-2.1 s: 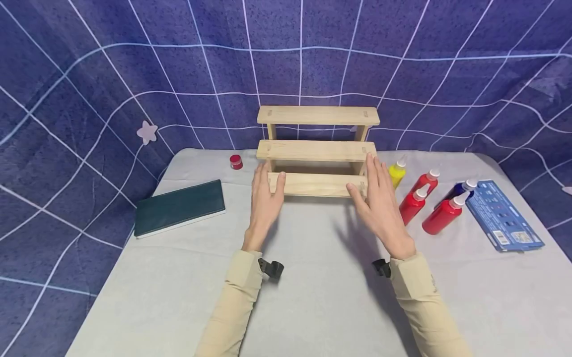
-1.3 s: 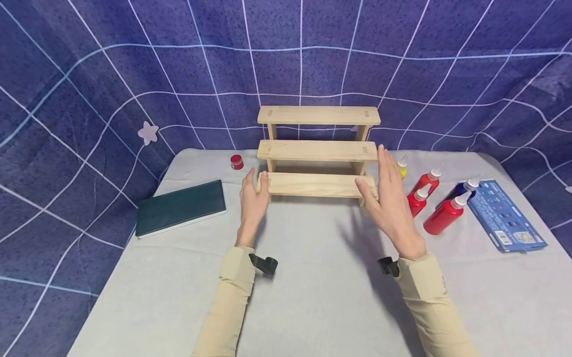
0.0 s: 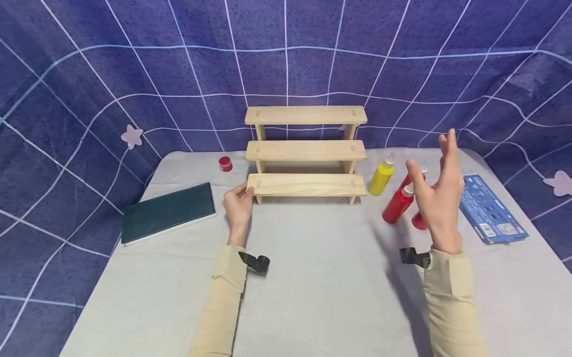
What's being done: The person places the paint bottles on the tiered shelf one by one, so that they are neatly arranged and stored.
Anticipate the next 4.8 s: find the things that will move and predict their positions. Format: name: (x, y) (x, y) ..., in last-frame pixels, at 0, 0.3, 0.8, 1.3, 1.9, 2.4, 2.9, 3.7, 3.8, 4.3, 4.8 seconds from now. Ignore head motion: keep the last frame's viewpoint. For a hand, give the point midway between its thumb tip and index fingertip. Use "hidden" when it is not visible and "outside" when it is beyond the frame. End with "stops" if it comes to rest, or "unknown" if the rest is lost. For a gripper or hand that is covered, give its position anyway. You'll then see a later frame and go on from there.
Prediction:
large red paint bottle: (420, 220) (420, 220) (420, 220) (420, 220) (436, 212) (441, 207) (457, 197) (411, 184) (403, 183) (372, 167) (353, 147)
right hand: (424, 147) (448, 152) (447, 175) (435, 195) (422, 210) (429, 204) (441, 196) (398, 184) (391, 182) (361, 166) (341, 145)

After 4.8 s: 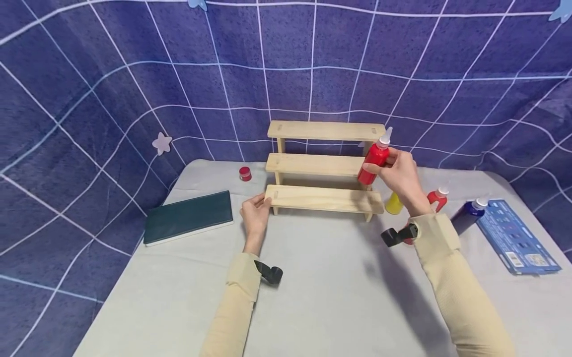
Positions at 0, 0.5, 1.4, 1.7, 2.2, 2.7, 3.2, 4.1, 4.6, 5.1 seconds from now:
large red paint bottle: (374, 162) (363, 151) (358, 148) stops
dark blue paint bottle: (467, 216) (467, 216) (467, 216) (467, 216) (467, 216) (467, 216) (467, 216) (469, 215) (475, 198) (460, 180)
right hand: (361, 160) (352, 149) (349, 146) (362, 138) (406, 134) (470, 147) (486, 181) (453, 216) (462, 200) unknown

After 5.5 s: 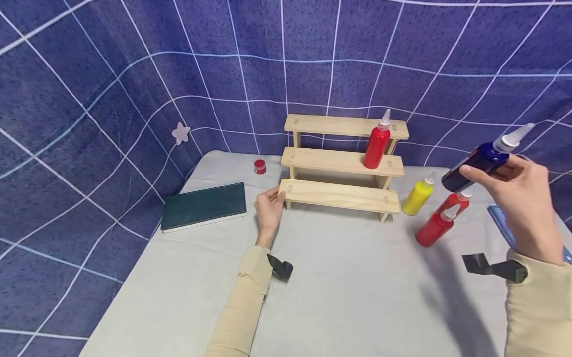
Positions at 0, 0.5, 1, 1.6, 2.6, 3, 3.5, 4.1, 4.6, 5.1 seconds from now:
dark blue paint bottle: (478, 165) (418, 164) (376, 161) (349, 149) (338, 144) stops
right hand: (460, 165) (402, 166) (360, 159) (338, 147) (328, 143) (341, 135) (388, 129) (481, 155) (468, 183) (447, 204)

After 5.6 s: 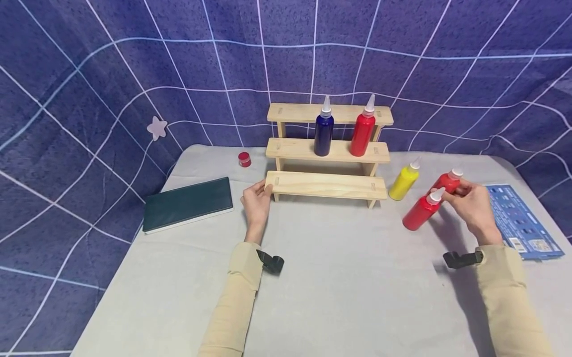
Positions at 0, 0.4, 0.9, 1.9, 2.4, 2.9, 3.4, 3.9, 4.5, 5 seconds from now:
small orange-red paint bottle: (446, 184) (461, 175) (466, 156) (388, 172) (374, 172) stops
right hand: (435, 187) (447, 173) (449, 156) (370, 169) (358, 171) (358, 171) (381, 160) (428, 165) (416, 201) (410, 210)

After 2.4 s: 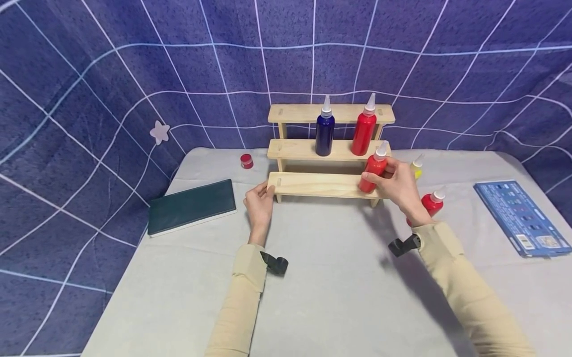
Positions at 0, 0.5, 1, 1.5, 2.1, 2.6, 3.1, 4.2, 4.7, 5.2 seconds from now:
small red paint bottle: (431, 205) (431, 205) (431, 205) (431, 205) (425, 210) (424, 210) (406, 200) (340, 177) (337, 172) (336, 171)
right hand: (360, 170) (359, 170) (382, 159) (430, 163) (419, 200) (413, 208) (396, 200) (329, 176) (327, 170) (326, 168)

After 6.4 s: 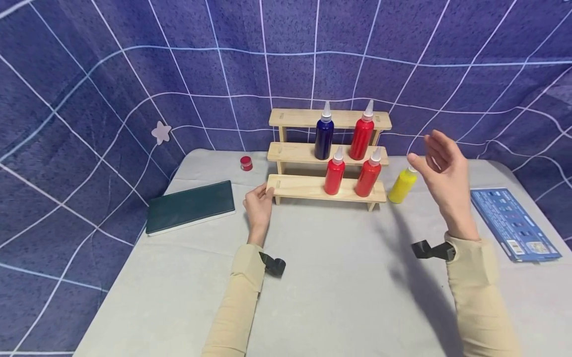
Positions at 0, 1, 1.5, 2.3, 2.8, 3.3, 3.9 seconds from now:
yellow paint bottle: (403, 184) (402, 184) (404, 189) (369, 205) (324, 200) (303, 182) (299, 174)
right hand: (413, 145) (393, 184) (397, 189) (362, 208) (316, 204) (295, 185) (292, 172)

